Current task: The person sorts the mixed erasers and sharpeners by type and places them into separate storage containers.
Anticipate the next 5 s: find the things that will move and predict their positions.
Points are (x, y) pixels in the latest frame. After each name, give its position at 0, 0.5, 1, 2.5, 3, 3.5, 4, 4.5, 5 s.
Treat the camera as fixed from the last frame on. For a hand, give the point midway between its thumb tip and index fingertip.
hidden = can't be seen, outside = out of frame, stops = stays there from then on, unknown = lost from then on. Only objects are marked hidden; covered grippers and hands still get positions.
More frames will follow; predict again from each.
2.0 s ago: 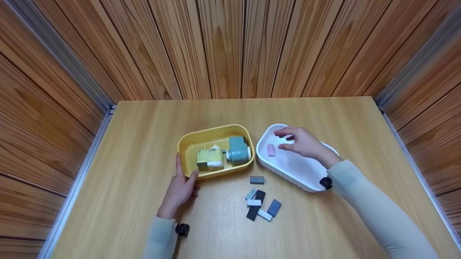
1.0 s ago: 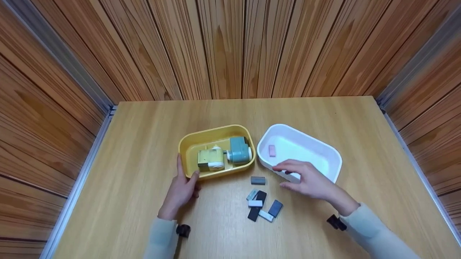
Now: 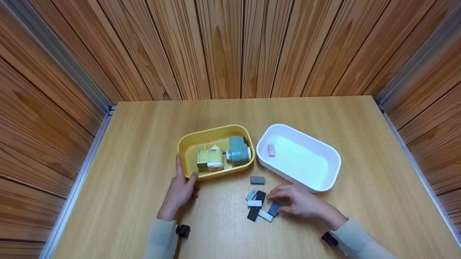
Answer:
blue-gray eraser: (274, 209) (277, 211) (277, 212) (281, 180) (286, 159) (282, 147) (277, 139) (273, 145) (271, 149)
right hand: (275, 206) (276, 211) (277, 213) (281, 182) (285, 162) (281, 149) (277, 140) (273, 146) (271, 151)

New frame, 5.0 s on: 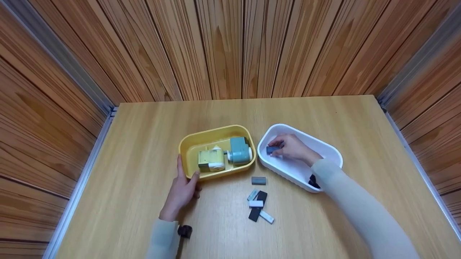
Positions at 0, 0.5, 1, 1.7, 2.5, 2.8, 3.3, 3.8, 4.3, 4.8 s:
white eraser: (256, 204) (256, 204) (256, 204) (256, 204) (256, 204) (256, 204) (256, 204) (256, 203) (257, 201) (261, 193)
right hand: (272, 151) (274, 150) (274, 146) (276, 157) (266, 189) (261, 197) (257, 204) (257, 205) (259, 203) (262, 195)

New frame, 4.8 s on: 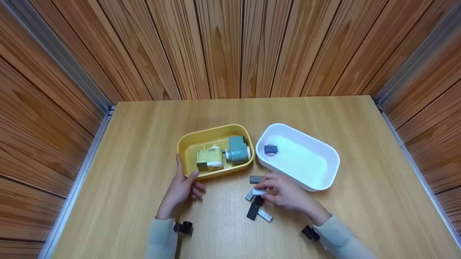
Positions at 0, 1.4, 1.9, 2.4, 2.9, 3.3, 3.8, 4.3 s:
white eraser: (259, 192) (282, 154) (282, 147) (278, 143) (275, 141) (274, 144) (274, 148) (273, 148)
right hand: (260, 194) (283, 157) (284, 149) (281, 143) (278, 143) (277, 145) stops

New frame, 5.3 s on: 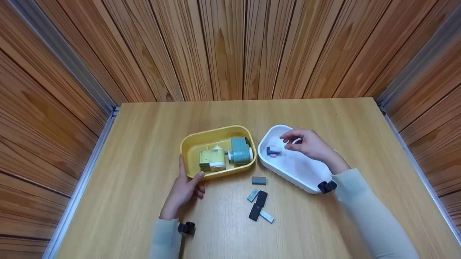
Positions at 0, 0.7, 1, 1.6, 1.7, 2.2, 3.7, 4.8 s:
right hand: (286, 144) (280, 155) (278, 160) (266, 183) (265, 187) (262, 203) (270, 221) (269, 221)

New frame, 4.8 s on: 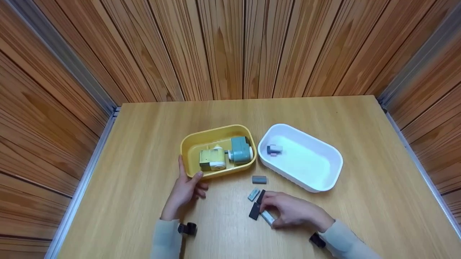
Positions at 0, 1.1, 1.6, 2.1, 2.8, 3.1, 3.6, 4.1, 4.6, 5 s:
long pale gray eraser: (268, 218) (268, 202) (275, 188) (285, 171) (288, 150) (286, 147) (281, 141) (282, 142) (286, 147) (286, 149)
right hand: (270, 220) (269, 203) (275, 189) (287, 172) (289, 152) (287, 148) (282, 142) (283, 143) (287, 148) (287, 149)

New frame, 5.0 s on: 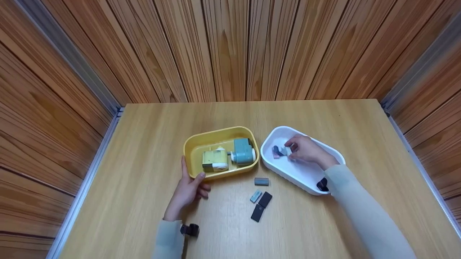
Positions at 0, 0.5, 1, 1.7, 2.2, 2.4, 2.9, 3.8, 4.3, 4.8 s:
right hand: (290, 152) (291, 151) (292, 148) (288, 148) (281, 163) (277, 173) (270, 190) (270, 199) (272, 204) (273, 205)

